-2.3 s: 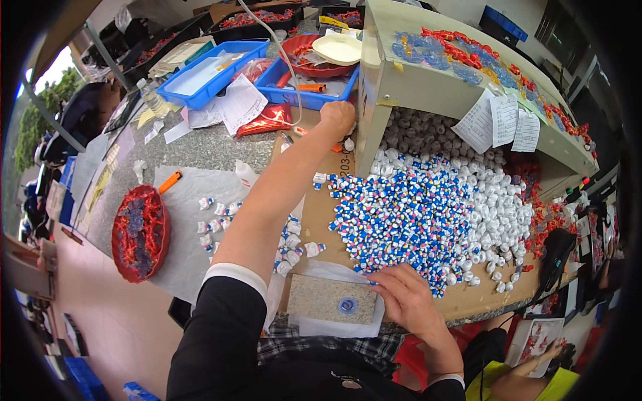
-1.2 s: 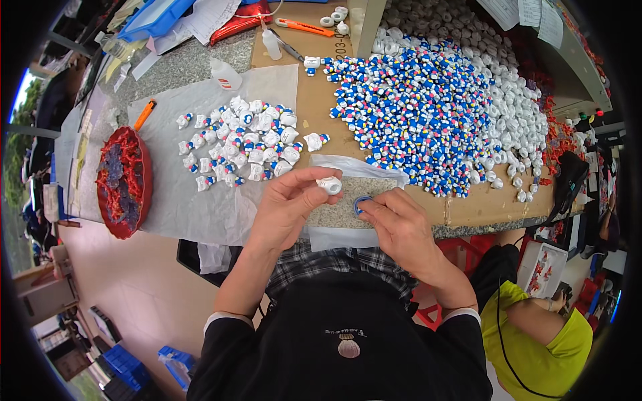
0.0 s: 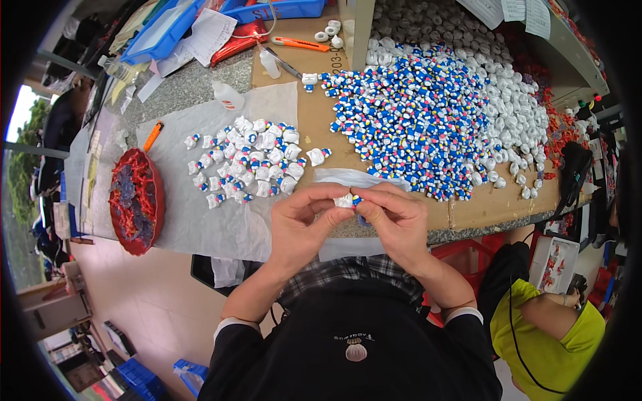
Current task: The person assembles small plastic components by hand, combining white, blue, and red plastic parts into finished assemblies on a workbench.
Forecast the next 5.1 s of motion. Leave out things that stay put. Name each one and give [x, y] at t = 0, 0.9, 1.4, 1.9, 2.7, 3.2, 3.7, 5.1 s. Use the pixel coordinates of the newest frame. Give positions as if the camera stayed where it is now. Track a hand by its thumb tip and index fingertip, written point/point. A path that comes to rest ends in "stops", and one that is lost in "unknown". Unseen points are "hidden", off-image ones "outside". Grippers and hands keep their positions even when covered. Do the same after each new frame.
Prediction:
white plastic toy head: hidden hidden hidden [262, 53] [349, 234] [360, 249] [359, 247] [353, 240]
blue plastic toy body: hidden hidden hidden hidden [413, 189] [414, 207] [384, 221] [364, 240]
white plastic toy head: hidden hidden hidden [253, 73] [340, 251] [334, 251] [338, 251] [328, 248]
white plastic toy head: hidden hidden hidden [245, 92] [329, 265] hidden hidden hidden
left hand: [345, 211]/[342, 190] [334, 52]/[337, 25] [328, 32]/[326, 25] [250, 48]/[277, 41] [331, 231]/[349, 211] [346, 245]/[361, 230] [356, 247]/[361, 230] [357, 253]/[352, 230]
right hand: [361, 207]/[356, 188] [384, 190]/[383, 176] [396, 195]/[396, 181] [395, 207]/[396, 196] [419, 195]/[417, 184] [415, 215]/[416, 200] [387, 230]/[386, 216] [364, 245]/[362, 235]

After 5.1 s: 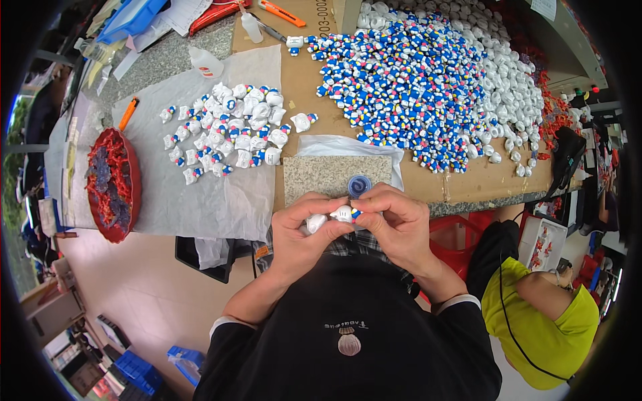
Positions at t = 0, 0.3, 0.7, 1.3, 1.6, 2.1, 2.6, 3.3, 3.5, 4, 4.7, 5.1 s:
translucent glue bottle with red label: [206, 63] [206, 63] [206, 63] [206, 63] [206, 63] [206, 63] [206, 63] [206, 63] [206, 63] [209, 57] [404, 197] [399, 195]
white plastic toy head: [343, 214] [310, 200] hidden hidden hidden hidden hidden hidden hidden hidden hidden hidden
blue plastic toy body: [356, 214] [326, 201] hidden hidden hidden hidden hidden hidden hidden hidden hidden hidden
white plastic toy head: [316, 223] [283, 211] [290, 207] [302, 200] [302, 195] [303, 188] [323, 203] [309, 204] [242, 188] [214, 189] stops
blue plastic toy body: hidden hidden [367, 133] [371, 171] [364, 194] [355, 188] [361, 191] [324, 205] [257, 187] [223, 190] stops
white plastic toy head: hidden hidden hidden hidden hidden [305, 208] [304, 212] [291, 214] [232, 205] [197, 205] [292, 199] [290, 204]
white plastic toy head: hidden hidden hidden hidden hidden [299, 228] hidden hidden hidden [201, 217] hidden hidden
left hand: [348, 228]/[343, 203] [311, 213]/[306, 189] [203, 161]/[207, 156] [294, 185]/[313, 177] [350, 202]/[355, 188] [291, 176]/[322, 175] [336, 216]/[327, 193] [326, 216]/[313, 191] [265, 197]/[253, 180] [218, 194]/[202, 181] [285, 199]/[291, 179] [280, 200]/[293, 186]
right hand: [356, 218]/[354, 208] [350, 196]/[347, 179] [383, 134]/[373, 128] [373, 176]/[368, 161] [368, 203]/[362, 191] [380, 197]/[366, 184] [369, 198]/[362, 185] [332, 210]/[320, 193] [284, 148]/[278, 125] [206, 72]/[222, 48] [403, 209]/[404, 180] [407, 206]/[403, 179]

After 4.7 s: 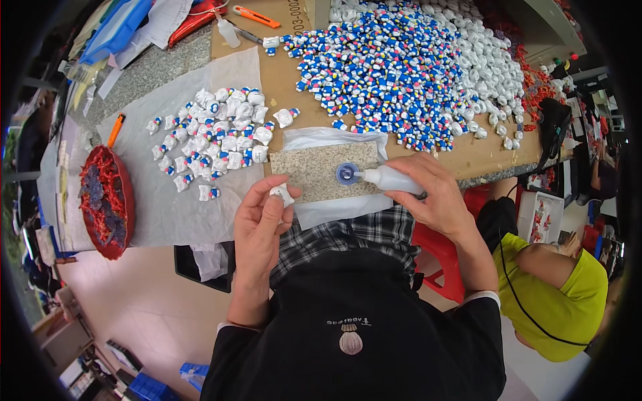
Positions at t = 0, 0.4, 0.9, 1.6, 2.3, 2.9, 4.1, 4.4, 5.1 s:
translucent glue bottle with red label: [393, 179] [388, 178] [387, 178] [387, 179] [449, 166] [476, 148] stops
white plastic toy head: [282, 194] [281, 199] [284, 199] [281, 197] [285, 197] [317, 196] [356, 218] [348, 213] [326, 194]
blue plastic toy body: hidden hidden hidden hidden hidden hidden [371, 212] [360, 178] [358, 187]
left hand: [275, 195]/[279, 175] [270, 196]/[282, 182] [274, 196]/[285, 182] [284, 202]/[284, 179] [274, 198]/[288, 183] [301, 190]/[316, 180] [359, 217]/[366, 216] [347, 216]/[357, 202] [327, 202]/[322, 178]
right hand: [394, 192]/[391, 163] [398, 189]/[390, 163] [398, 190]/[389, 163] [395, 190]/[388, 164] [437, 176]/[446, 151] [468, 162]/[488, 157] [368, 226]/[368, 199] [367, 187]/[364, 173] [366, 194]/[359, 178]

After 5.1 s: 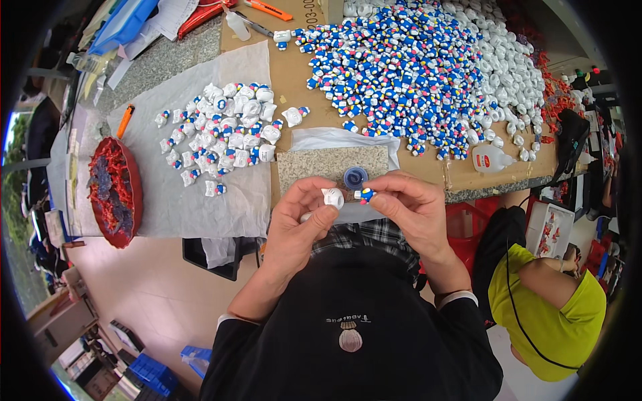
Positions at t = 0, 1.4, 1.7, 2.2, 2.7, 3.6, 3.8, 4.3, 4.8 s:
white plastic toy head: [332, 198] [277, 170] [315, 193] [319, 191] [312, 196] [249, 179] stops
blue plastic toy body: [365, 194] [294, 173] [331, 195] [333, 196] [316, 205] [260, 184] stops
white plastic toy head: [306, 217] [256, 197] [283, 210] [292, 211] [290, 218] [273, 208] [329, 224] [346, 225] [336, 218]
blue plastic toy body: hidden hidden hidden hidden hidden [419, 154] [408, 182] [371, 222] [366, 179]
left hand: [333, 206]/[329, 180] [278, 175]/[272, 154] [321, 203]/[316, 177] [328, 203]/[324, 178] [317, 213]/[312, 177] [282, 209]/[281, 192] [330, 223]/[341, 213] [360, 228]/[370, 217] [338, 225]/[346, 195]
right hand: [373, 201]/[367, 184] [385, 189]/[386, 177] [340, 201]/[338, 189] [339, 204]/[342, 194] [340, 214]/[340, 201] [418, 160]/[426, 146] [414, 184]/[417, 171] [375, 229]/[376, 210] [375, 184]/[376, 172]

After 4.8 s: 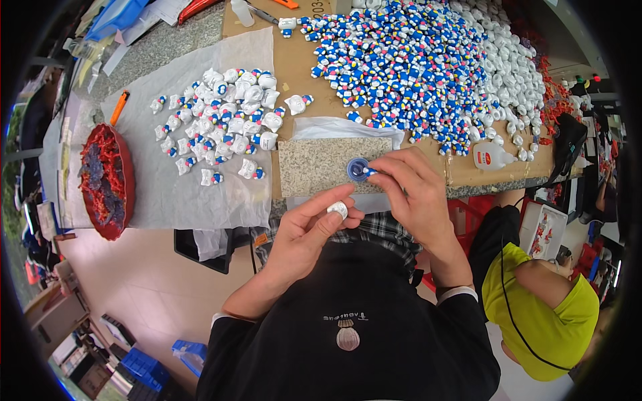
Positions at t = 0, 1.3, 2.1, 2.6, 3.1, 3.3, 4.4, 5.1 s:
white plastic toy head: [337, 211] [337, 202] [219, 186] hidden hidden hidden hidden hidden
blue plastic toy body: [368, 171] [350, 205] [229, 188] hidden hidden hidden hidden hidden
assembled white and blue toy figure: [287, 26] [287, 26] [287, 26] [287, 26] [292, 25] [278, 18] [227, 57] [227, 57]
blue plastic toy body: hidden hidden [413, 139] [418, 142] [410, 142] [419, 155] [402, 157] [401, 156]
left hand: [340, 217]/[348, 187] [340, 215]/[339, 193] [221, 193]/[215, 179] [237, 165]/[230, 147] [294, 27]/[289, 14] [289, 25]/[286, 8] outside outside
right hand: [377, 177]/[379, 164] [353, 210]/[355, 195] [421, 146]/[420, 132] [423, 145]/[427, 130] [422, 172]/[416, 152] [423, 161]/[426, 147] [408, 162]/[413, 152] [408, 161]/[413, 151]

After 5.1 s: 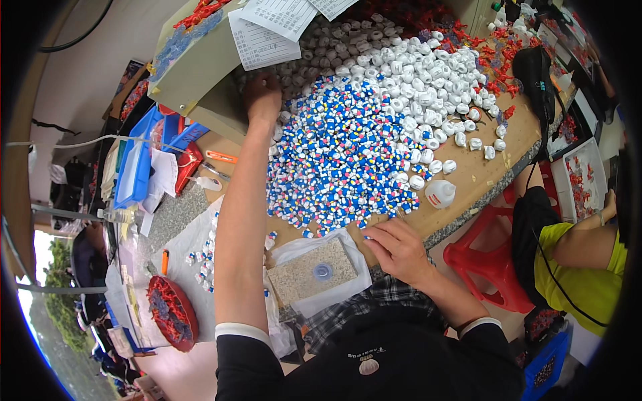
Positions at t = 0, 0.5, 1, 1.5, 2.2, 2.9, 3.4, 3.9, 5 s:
blue plastic toy body: [367, 238] [390, 234] [370, 275] [357, 295] [332, 268] [343, 291] [337, 296] [259, 294] hidden
handful of white plastic toy heads: hidden [280, 190] [326, 293] [338, 307] [319, 309] [322, 304] [315, 306] [245, 314] [256, 313]
left hand: [275, 76]/[271, 77] [257, 160]/[273, 157] [306, 281]/[322, 272] [333, 301]/[341, 283] [322, 310]/[323, 295] [336, 304]/[329, 290] [331, 307]/[324, 294] [255, 302]/[247, 295] [247, 308]/[250, 287]
right hand: [372, 240]/[371, 231] [387, 242]/[385, 230] [359, 279]/[359, 268] [348, 303]/[346, 295] [338, 273]/[329, 265] [342, 295]/[337, 289] [335, 305]/[332, 296] [380, 237]/[381, 227] [377, 222]/[369, 211]

